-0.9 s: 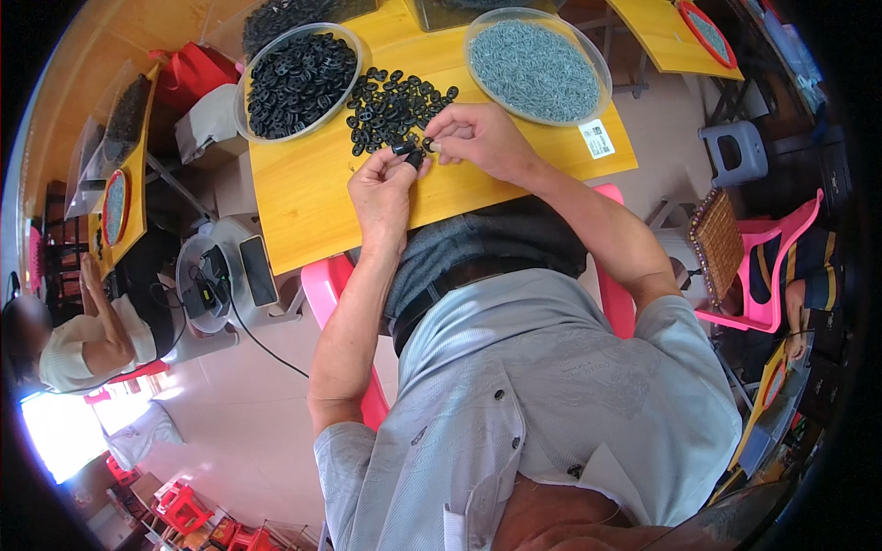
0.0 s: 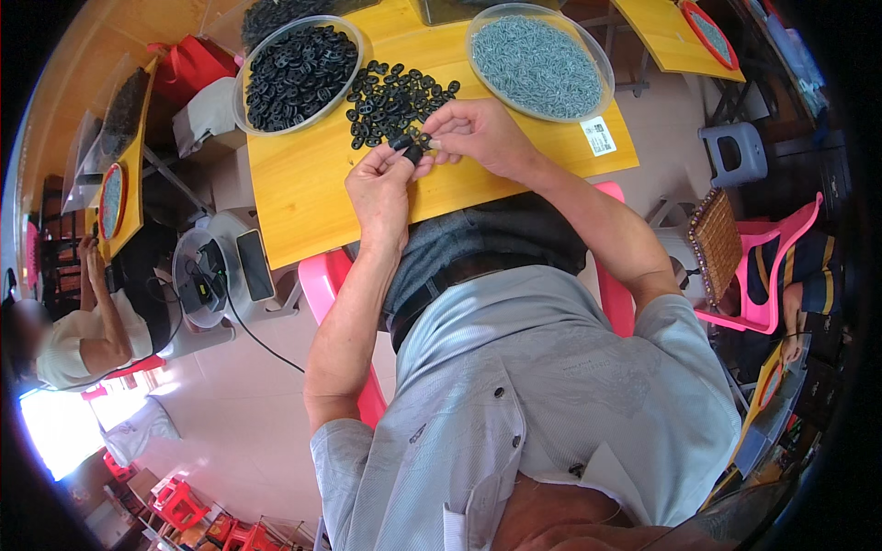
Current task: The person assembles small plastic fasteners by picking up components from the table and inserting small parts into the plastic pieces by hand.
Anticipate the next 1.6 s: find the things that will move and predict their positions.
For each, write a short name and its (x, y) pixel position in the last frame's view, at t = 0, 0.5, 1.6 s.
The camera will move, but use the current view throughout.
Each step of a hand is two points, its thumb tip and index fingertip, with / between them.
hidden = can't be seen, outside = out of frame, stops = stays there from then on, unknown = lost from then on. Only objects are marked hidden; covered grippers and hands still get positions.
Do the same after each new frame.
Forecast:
bunch of black plastic fastener pieces: (412, 149) (411, 147) (442, 168)
left hand: (412, 154)/(415, 141) (410, 152)/(412, 141) (433, 181)/(428, 168)
right hand: (436, 139)/(427, 134) (432, 138)/(423, 133) (448, 162)/(445, 149)

